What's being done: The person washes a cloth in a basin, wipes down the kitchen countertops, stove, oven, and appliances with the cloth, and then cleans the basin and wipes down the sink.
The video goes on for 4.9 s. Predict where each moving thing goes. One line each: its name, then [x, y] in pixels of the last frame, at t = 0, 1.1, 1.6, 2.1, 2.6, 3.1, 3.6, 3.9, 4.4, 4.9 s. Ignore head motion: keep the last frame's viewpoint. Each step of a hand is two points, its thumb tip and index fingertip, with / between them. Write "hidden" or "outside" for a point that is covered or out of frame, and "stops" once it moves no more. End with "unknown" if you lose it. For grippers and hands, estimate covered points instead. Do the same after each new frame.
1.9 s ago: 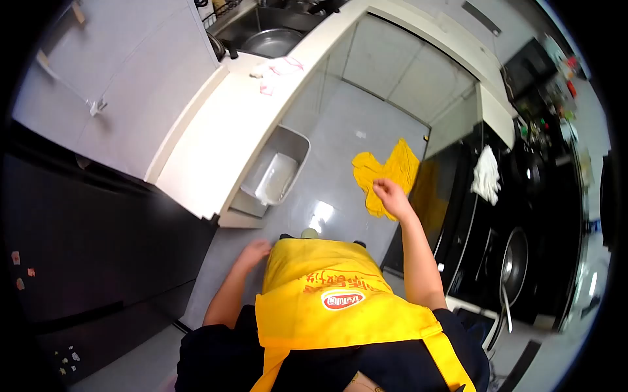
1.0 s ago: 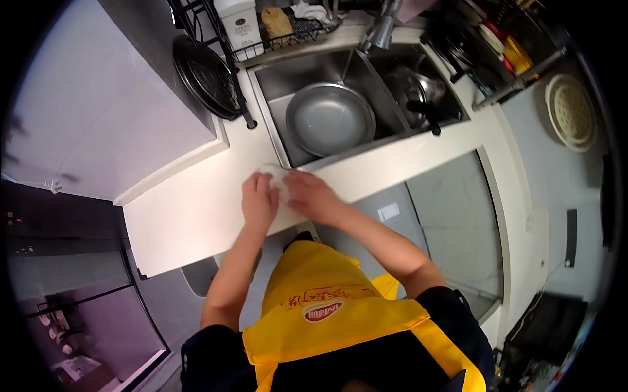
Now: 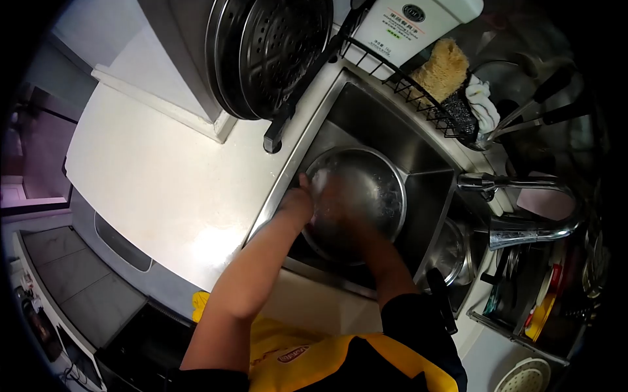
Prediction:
white cloth with pink trim: [326, 196] [347, 226] [385, 222] [346, 157] [336, 225] [375, 211] [341, 196] [348, 224] [387, 221] [410, 243]
round steel basin: [353, 204] [359, 207] [358, 209] [357, 212] [360, 207] [359, 208] [359, 204] [355, 207] [352, 186] [352, 186]
left hand: [301, 207]/[298, 172] [310, 207]/[304, 179] [307, 197]/[307, 168] [307, 198]/[309, 173] [314, 185]/[311, 165] [313, 199]/[309, 171] [307, 201]/[306, 170] [308, 203]/[309, 170] [379, 231]/[389, 201] [383, 243]/[402, 230]
right hand: [331, 197]/[333, 188] [326, 239]/[325, 227] [392, 225]/[392, 221] [363, 161]/[359, 155] [331, 238]/[332, 230] [358, 240]/[362, 230] [340, 208]/[340, 198] [345, 217]/[352, 204] [414, 222]/[408, 215] [412, 229]/[408, 217]

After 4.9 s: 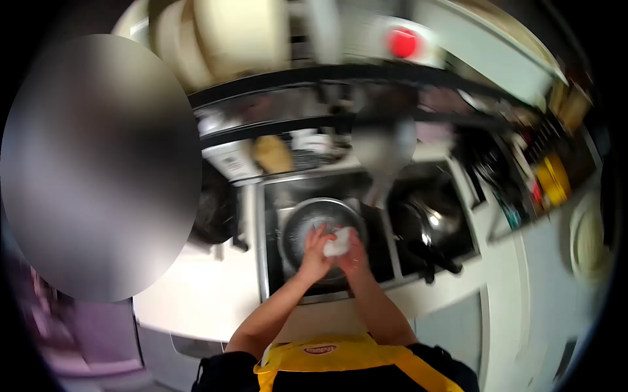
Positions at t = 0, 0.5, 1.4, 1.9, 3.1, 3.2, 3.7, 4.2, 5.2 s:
white cloth with pink trim: [339, 242] hidden hidden [317, 250] [401, 151] [395, 153] hidden hidden hidden
left hand: [333, 254]/[334, 239] [312, 238]/[302, 235] [328, 261]/[317, 243] [320, 266]/[314, 252] [355, 155]/[339, 137] [336, 191]/[323, 171] outside outside outside

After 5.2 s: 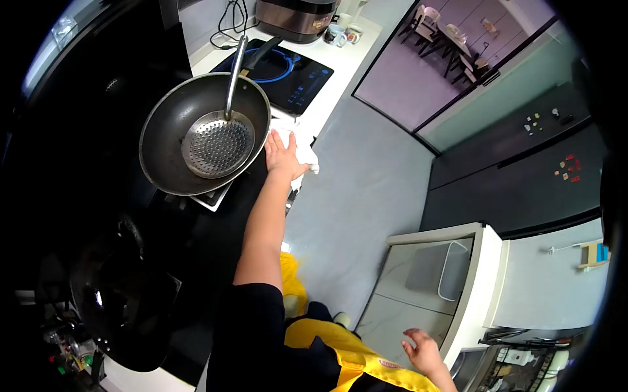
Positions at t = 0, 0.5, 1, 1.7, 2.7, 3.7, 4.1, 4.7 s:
plain white cloth: [295, 150] [253, 229] [202, 247] [190, 374] hidden [206, 320] [311, 317] outside
left hand: [308, 163]/[290, 132] [256, 258]/[233, 235] [194, 229]/[165, 221] [183, 365]/[159, 367] [137, 387]/[120, 383] [236, 328]/[226, 307] [291, 298]/[315, 291] [479, 383]/[473, 382]
right hand: [404, 343]/[407, 335] [387, 352]/[388, 344] [400, 355]/[401, 347] [376, 353]/[374, 347] outside/[293, 386] outside/[329, 387] outside outside

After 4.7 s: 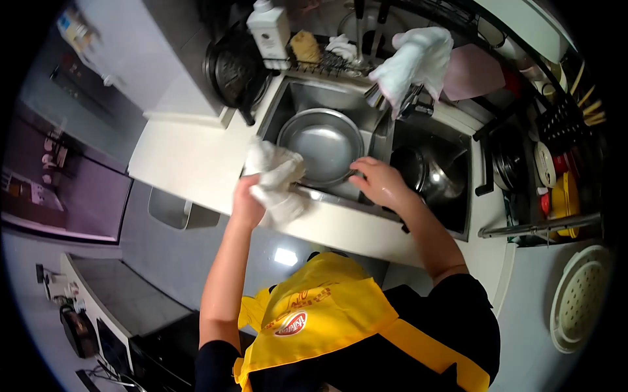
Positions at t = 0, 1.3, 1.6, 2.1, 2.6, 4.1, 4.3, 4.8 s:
plain white cloth: [275, 179] [314, 151] [314, 158] [326, 164] [328, 154] [327, 154] [330, 159] [327, 169]
left hand: [251, 173]/[272, 162] [280, 175]/[280, 176] [314, 146]/[311, 148] [319, 151]/[334, 161] [338, 162]/[337, 153] [333, 151]/[337, 148] [330, 159]/[328, 154] [325, 160]/[311, 149]
right hand: [354, 180]/[353, 170] [341, 153]/[337, 148] [321, 164]/[321, 152] [322, 157]/[326, 160] [315, 143]/[322, 142] [325, 143]/[327, 147] [333, 151]/[339, 149] [327, 179]/[331, 171]

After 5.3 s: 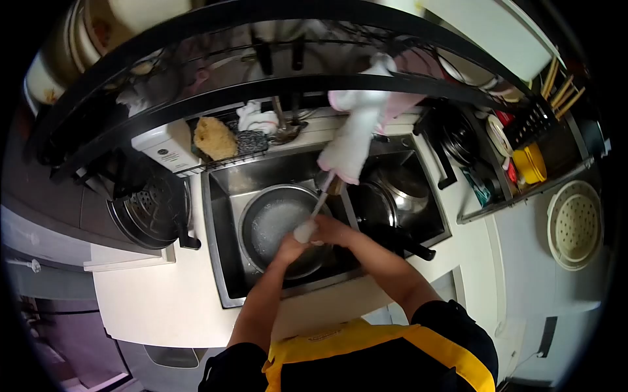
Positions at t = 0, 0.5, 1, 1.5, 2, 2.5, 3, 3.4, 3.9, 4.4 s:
plain white cloth: [305, 231] [316, 225] [313, 211] [282, 241] [289, 235] [286, 236] [283, 237] [281, 237] [205, 378] outside
left hand: [312, 243]/[306, 228] [317, 230]/[309, 209] [315, 225]/[306, 195] [261, 232]/[282, 224] [283, 238]/[270, 224] [312, 267]/[311, 260] [303, 246]/[297, 250] [284, 254]/[274, 245] [213, 387]/[199, 383] outside
right hand: [308, 240]/[303, 227] [380, 134]/[384, 133] [320, 202]/[301, 201] [271, 241]/[275, 228] [287, 226]/[277, 230] [292, 227]/[281, 232] [292, 230]/[283, 236] [270, 241]/[272, 233] [208, 374]/[197, 372] outside

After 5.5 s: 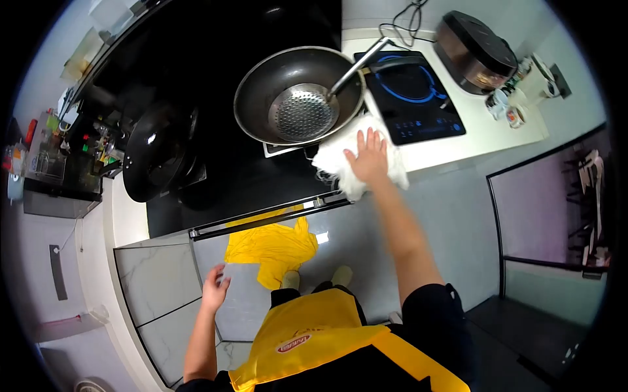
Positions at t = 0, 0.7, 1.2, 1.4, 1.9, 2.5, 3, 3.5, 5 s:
plain white cloth: [358, 159] [241, 187] [236, 168] [266, 178] [284, 177] [386, 169] [347, 206] [305, 209] [168, 257]
left hand: [229, 279]/[223, 268] [193, 294]/[191, 287] [147, 251]/[145, 248] [147, 216]/[144, 214] [155, 212]/[145, 212] [156, 213]/[144, 213] [158, 213]/[148, 206] [154, 224]/[146, 216] [134, 241]/[131, 232]
right hand: [347, 151]/[362, 131] [221, 191]/[234, 167] [218, 168]/[235, 148] [264, 176]/[285, 153] [258, 170]/[286, 151] [384, 166]/[404, 160] [321, 209]/[326, 197] [285, 197]/[292, 193] [167, 262]/[161, 252]

